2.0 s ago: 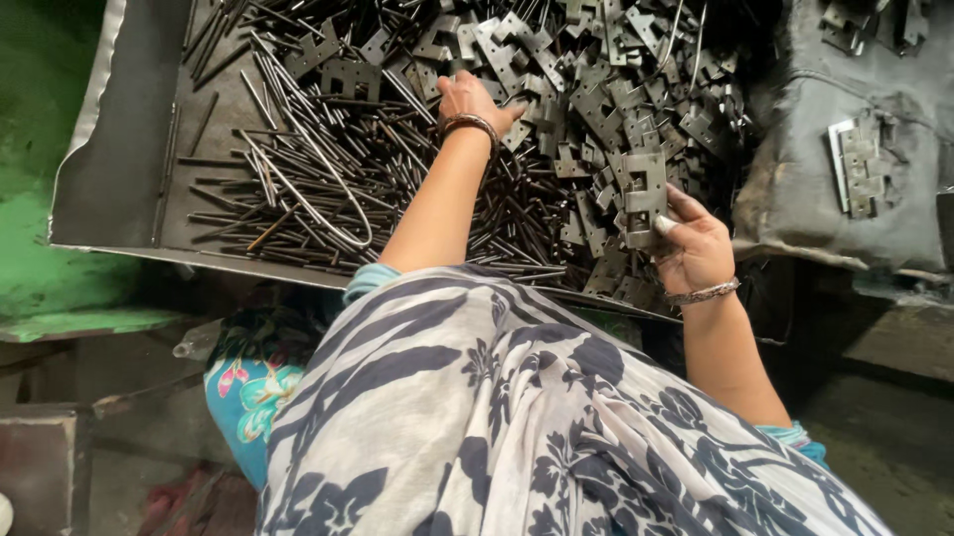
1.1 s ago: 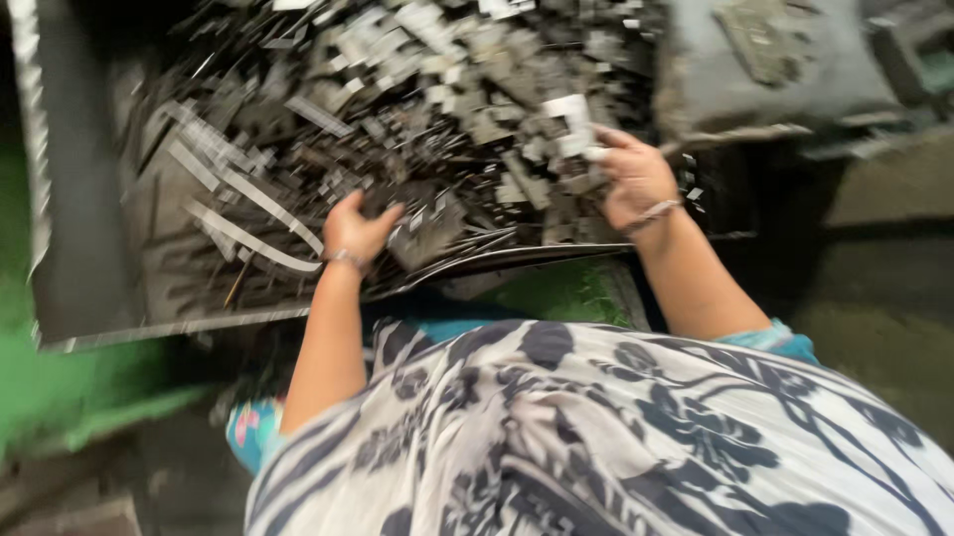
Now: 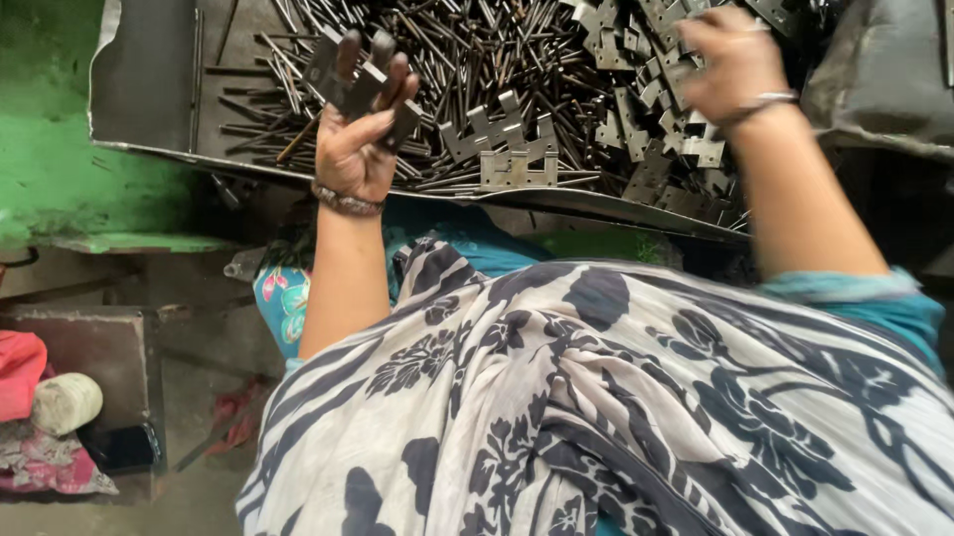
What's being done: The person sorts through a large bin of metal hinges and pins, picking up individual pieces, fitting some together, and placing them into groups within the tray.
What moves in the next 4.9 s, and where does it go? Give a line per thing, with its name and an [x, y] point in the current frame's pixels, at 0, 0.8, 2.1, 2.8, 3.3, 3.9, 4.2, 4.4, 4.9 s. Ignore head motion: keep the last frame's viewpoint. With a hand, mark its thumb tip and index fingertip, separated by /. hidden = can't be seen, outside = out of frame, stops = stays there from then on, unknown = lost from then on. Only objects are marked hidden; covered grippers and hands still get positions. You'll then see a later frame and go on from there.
metal hinge leaf: [362, 88] [518, 53] [590, 84] [879, 42] hidden hidden hidden hidden hidden
metal hinge leaf: hidden [648, 95] [616, 88] [888, 43] hidden hidden hidden hidden hidden
metal hinge leaf: [519, 164] [519, 164] hidden [528, 137] [447, 33] outside [547, 102] [574, 103] hidden
metal hinge leaf: hidden hidden hidden hidden [710, 138] [720, 100] [658, 76] [588, 114] hidden
metal hinge leaf: hidden hidden hidden hidden [495, 157] [495, 157] [495, 157] [495, 157] [515, 126]
left hand: [388, 120]/[355, 48] [493, 50]/[502, 51] [582, 92]/[594, 68] [505, 135]/[522, 119] [473, 37]/outside [538, 23]/[556, 7] [565, 63]/[579, 47] [582, 92]/[602, 86] [522, 150]/[542, 126]
right hand: [701, 68]/[692, 28] [649, 103]/[650, 82] [636, 128]/[629, 69] [879, 76]/[873, 49] [722, 143]/[698, 117] [731, 80]/[738, 62] [650, 104]/[665, 41] [611, 143]/[610, 67] outside

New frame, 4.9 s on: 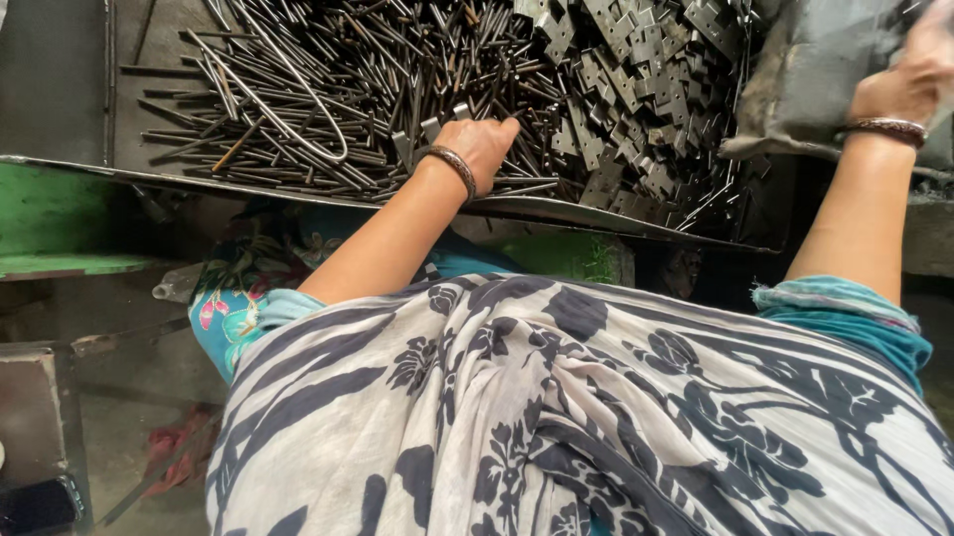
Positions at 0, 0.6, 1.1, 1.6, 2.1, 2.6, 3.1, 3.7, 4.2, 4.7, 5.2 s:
metal hinge leaf: [474, 131] [393, 37] [492, 101] [472, 114] [566, 140] [942, 35] hidden hidden hidden hidden hidden
metal hinge leaf: hidden [660, 81] [613, 118] [633, 90] [577, 144] [898, 54] hidden hidden hidden hidden hidden
metal hinge leaf: [435, 139] [435, 139] [435, 139] [435, 139] [435, 139] [463, 101] [319, 77] [413, 151] [364, 103] [532, 123] outside
metal hinge leaf: hidden hidden hidden hidden hidden hidden hidden [615, 44] [625, 89] [514, 136] [894, 3]
left hand: [481, 157]/[499, 132] [410, 54]/[392, 13] [502, 114]/[477, 102] [508, 137]/[507, 132] [545, 168]/[538, 122] [444, 115]/[441, 103] [319, 71]/[328, 43] [435, 158]/[432, 151] [380, 64]/[390, 58] [455, 124]/[499, 126] [302, 115]/[232, 71]
right hand: [914, 63]/[931, 20] [665, 113]/[651, 86] [638, 112]/[636, 92] [639, 81]/[649, 47] [598, 139]/[584, 78] [886, 80]/[888, 51] [737, 58]/[761, 14] [619, 53]/[617, 40] [636, 82]/[644, 42] [531, 164]/[512, 104] [845, 57]/outside

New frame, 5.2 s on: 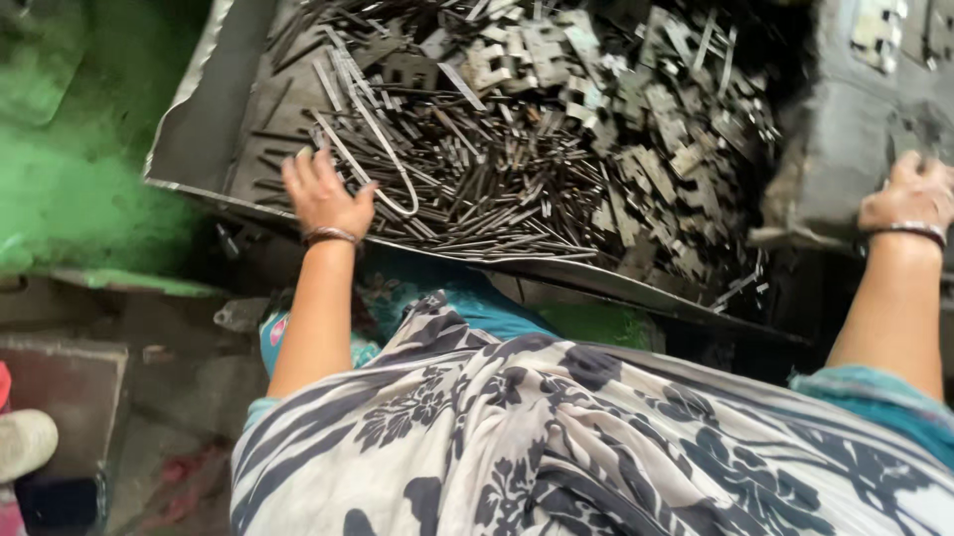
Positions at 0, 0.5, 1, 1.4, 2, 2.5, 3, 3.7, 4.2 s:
metal hinge leaf: hidden hidden hidden hidden hidden [568, 154] [540, 155] [507, 156] [483, 149]
left hand: [376, 183]/[327, 144] [370, 172]/[352, 163] [376, 185]/[366, 183] [473, 165]/[478, 147] [499, 137]/[497, 124] [430, 135]/[419, 134] [494, 147]/[474, 134] [507, 159]/[504, 150] [466, 168]/[449, 120]
right hand: [873, 186]/[913, 133] [539, 111]/[498, 42] [526, 95]/[469, 80] [386, 105]/[335, 81] [381, 95]/[343, 65] [602, 167]/[599, 128] [666, 172]/[655, 150] [628, 199]/[633, 182] [641, 204]/[634, 179]

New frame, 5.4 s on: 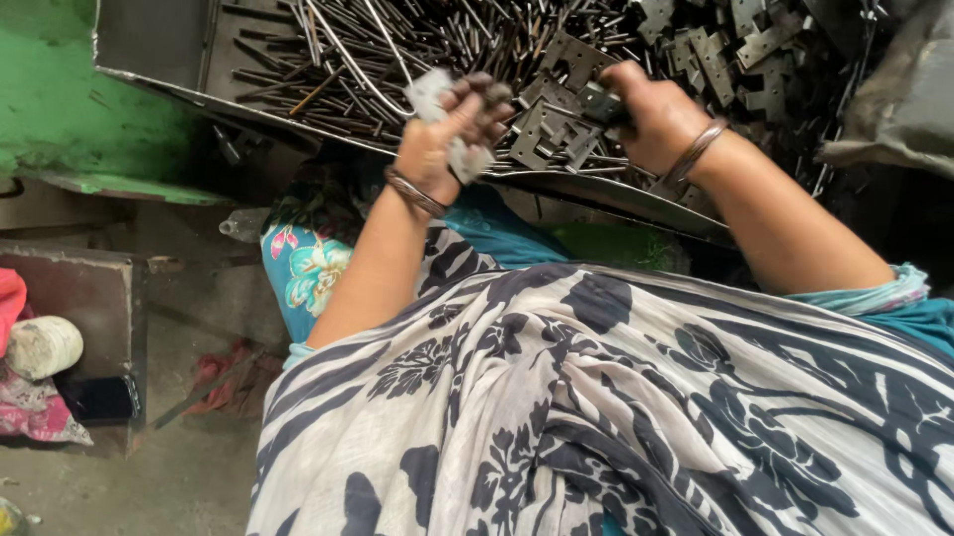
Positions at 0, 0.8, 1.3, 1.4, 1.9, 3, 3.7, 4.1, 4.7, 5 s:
metal hinge leaf: [449, 125] [770, 81] outside outside hidden hidden hidden hidden hidden hidden
metal hinge leaf: [601, 104] [855, 71] outside outside hidden hidden hidden hidden hidden hidden
metal hinge leaf: [543, 127] [543, 127] [547, 98] [553, 97] [394, 74] [547, 154] outside outside hidden hidden
metal hinge leaf: hidden hidden [716, 3] [711, 3] [662, 119] [553, 152] outside outside hidden hidden
metal hinge leaf: [566, 143] [566, 143] [566, 143] [566, 143] [566, 143] [566, 143] [566, 143] [563, 119] [449, 112] [384, 80]
metal hinge leaf: hidden hidden hidden hidden hidden hidden hidden hidden [722, 54] [701, 113]
left hand: [469, 98]/[482, 86] [530, 102]/[512, 59] [538, 121]/[533, 72] [538, 123]/[538, 97] [439, 87]/[428, 18] [526, 118]/[570, 132] [549, 145]/[514, 108] [532, 143]/[512, 114] [444, 67]/[446, 62] [378, 7]/[403, 16]
right hand: [628, 131]/[600, 85] outside [706, 45]/outside [708, 36]/outside [689, 132]/[684, 99] [573, 190]/[556, 175] [953, 68]/outside [896, 53]/[895, 22] [726, 70]/[728, 51] [716, 116]/[709, 104]

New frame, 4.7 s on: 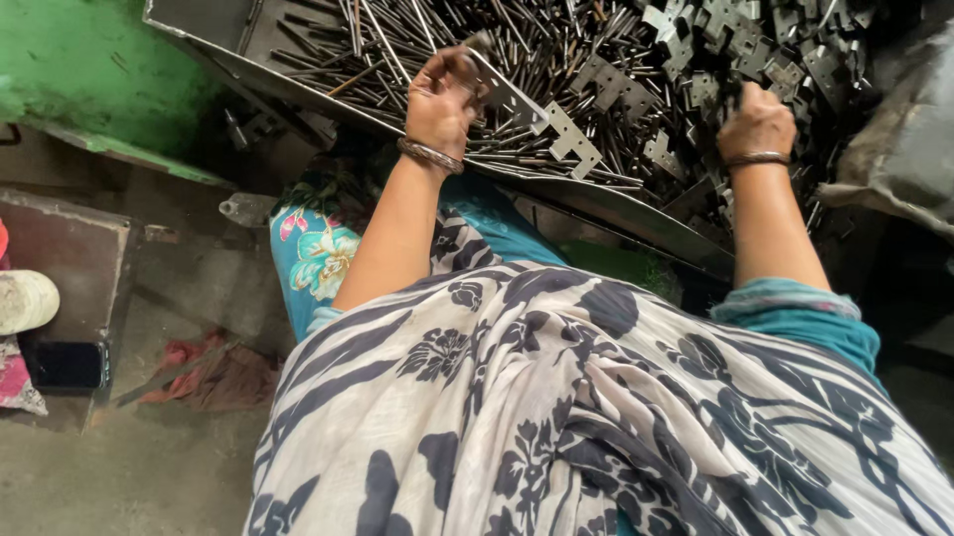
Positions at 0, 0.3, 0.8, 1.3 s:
metal hinge leaf: [508, 92] [441, 54] [501, 53] [536, 101]
metal hinge leaf: [741, 98] [716, 149] [725, 136] [718, 86]
left hand: [482, 59]/[483, 56] outside/[448, 3] [517, 87]/[515, 68] [552, 79]/[565, 52]
right hand: [742, 114]/[747, 96] [729, 155]/[724, 142] [719, 159]/[743, 131] [705, 118]/[716, 71]

